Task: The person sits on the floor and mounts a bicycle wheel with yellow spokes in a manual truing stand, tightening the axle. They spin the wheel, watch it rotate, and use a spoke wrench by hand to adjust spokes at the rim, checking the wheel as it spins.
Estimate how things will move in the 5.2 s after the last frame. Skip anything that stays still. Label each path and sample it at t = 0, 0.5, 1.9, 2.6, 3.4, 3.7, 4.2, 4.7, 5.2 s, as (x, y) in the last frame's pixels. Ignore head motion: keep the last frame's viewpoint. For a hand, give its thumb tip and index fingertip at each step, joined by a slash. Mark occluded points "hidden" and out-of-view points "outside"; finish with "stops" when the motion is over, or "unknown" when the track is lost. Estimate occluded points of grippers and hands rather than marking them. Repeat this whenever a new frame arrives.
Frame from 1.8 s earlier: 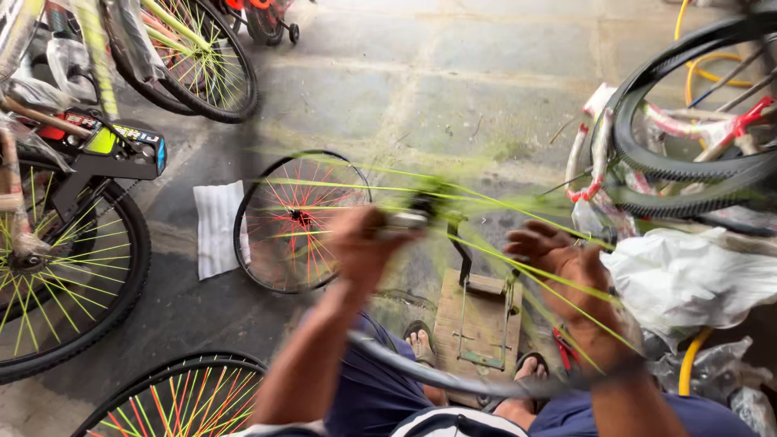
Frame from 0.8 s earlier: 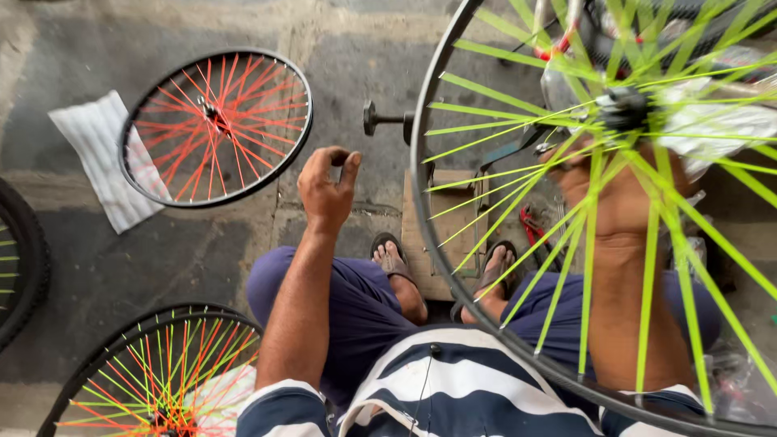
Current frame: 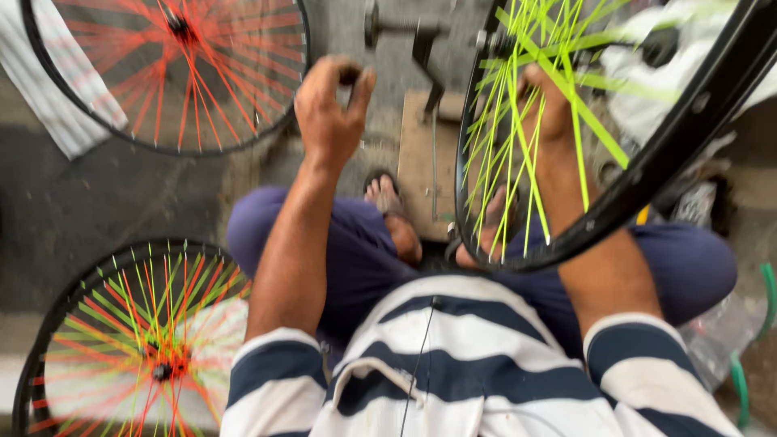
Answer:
bicycle wheel with yellow spokes: (571, 67) (561, 54) (514, 52) (517, 45) (527, 41) (533, 30) (523, 32) stops
left hand: (371, 71)/(356, 71) (382, 77)/(369, 75) (395, 39)/(392, 39) (381, 29)/(383, 26) (385, 44)/(403, 23) (484, 55)/outside (480, 62)/outside (466, 56)/(466, 15) (466, 57)/(468, 15)
right hand: (536, 65)/(537, 61) (526, 70)/(516, 63) (477, 51)/(474, 57) (476, 51)/(474, 67) (487, 48)/(480, 59) (483, 45)/(474, 49) (472, 54)/(467, 52) (498, 95)/(501, 73) (634, 59)/(630, 26)

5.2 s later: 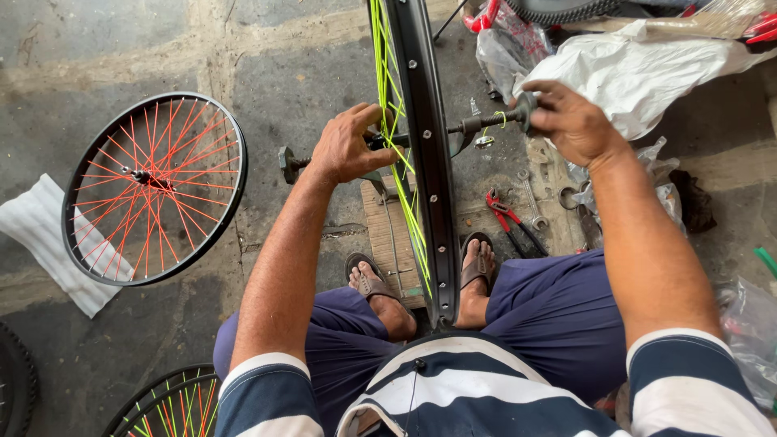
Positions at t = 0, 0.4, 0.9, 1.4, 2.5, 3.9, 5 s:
left hand: (394, 156)/(388, 123) (393, 156)/(385, 127) (399, 156)/(388, 116) (341, 120)/(311, 107) (326, 120)/(309, 114) stops
right hand: (537, 118)/(526, 93) (545, 98)/(525, 106) (537, 74)/(543, 120) (479, 79)/(507, 74) (493, 97)/(506, 91) (493, 83)/(509, 82) (484, 77)/(507, 69)

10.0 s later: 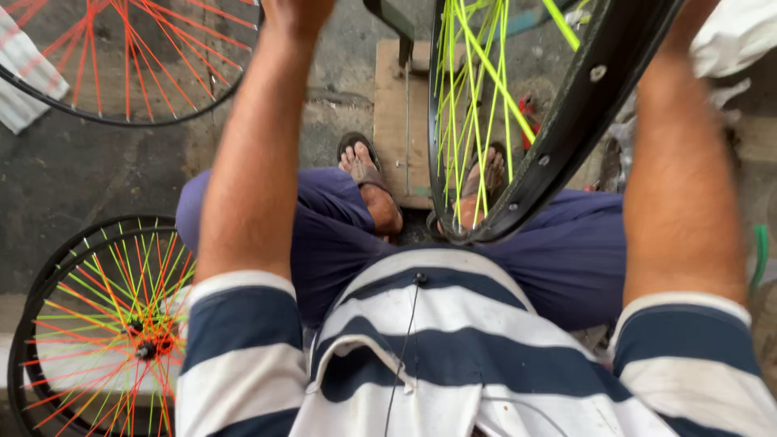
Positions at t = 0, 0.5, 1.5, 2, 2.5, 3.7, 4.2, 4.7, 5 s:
bicycle wheel with yellow spokes: (528, 49) (528, 49) outside outside outside outside outside outside outside

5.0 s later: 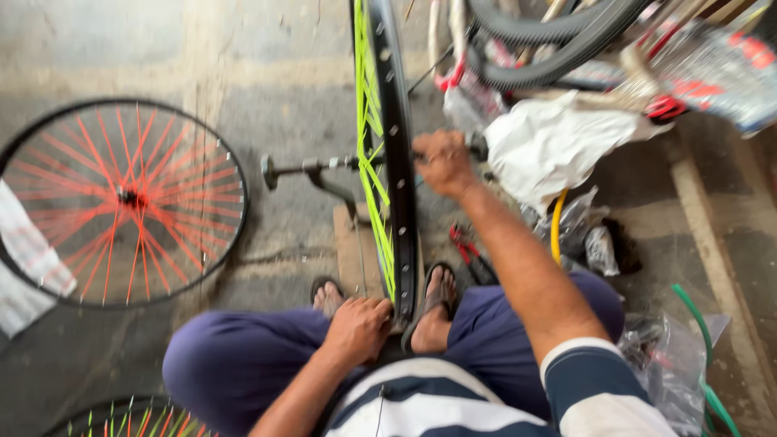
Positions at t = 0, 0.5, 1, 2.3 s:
bicycle wheel with yellow spokes: (386, 160) (373, 160) (364, 154) (415, 155)
left hand: (385, 319)/(384, 307) (342, 172)/(337, 163) (341, 162)/(336, 157) (350, 165)/(351, 160)

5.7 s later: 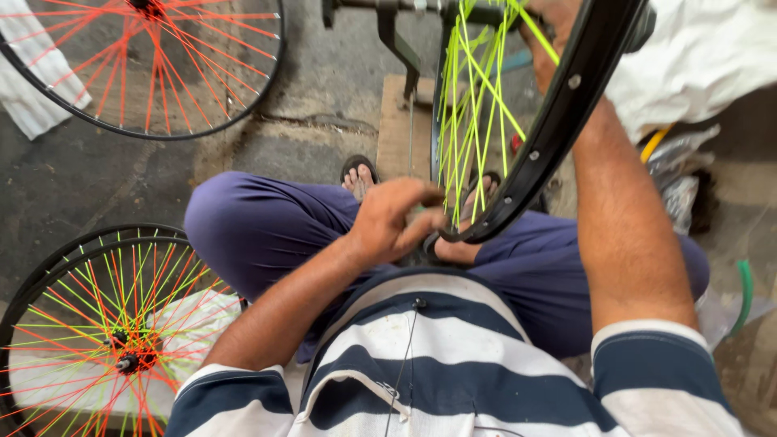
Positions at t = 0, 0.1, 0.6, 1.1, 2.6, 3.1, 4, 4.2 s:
bicycle wheel with yellow spokes: (522, 49) (529, 27) (510, 3) stops
red-handled pliers: (539, 186) (539, 186) (539, 186) (507, 147) (330, 73) (411, 79) (422, 55) (417, 61)
left hand: (442, 219)/(439, 197) (440, 172)/(433, 155) (409, 143)/(402, 133) (389, 142)/(389, 130) (350, 116)/(342, 96) (423, 142)/(417, 106) (434, 114)/(424, 74) (423, 114)/(418, 81)
right hand: (521, 17)/(522, 0) (520, 15)/outside (486, 142)/(507, 116) (508, 150)/(514, 143) (543, 89)/(572, 90) (502, 134)/(537, 111) (516, 129)/(533, 133) (499, 148)/(505, 141)

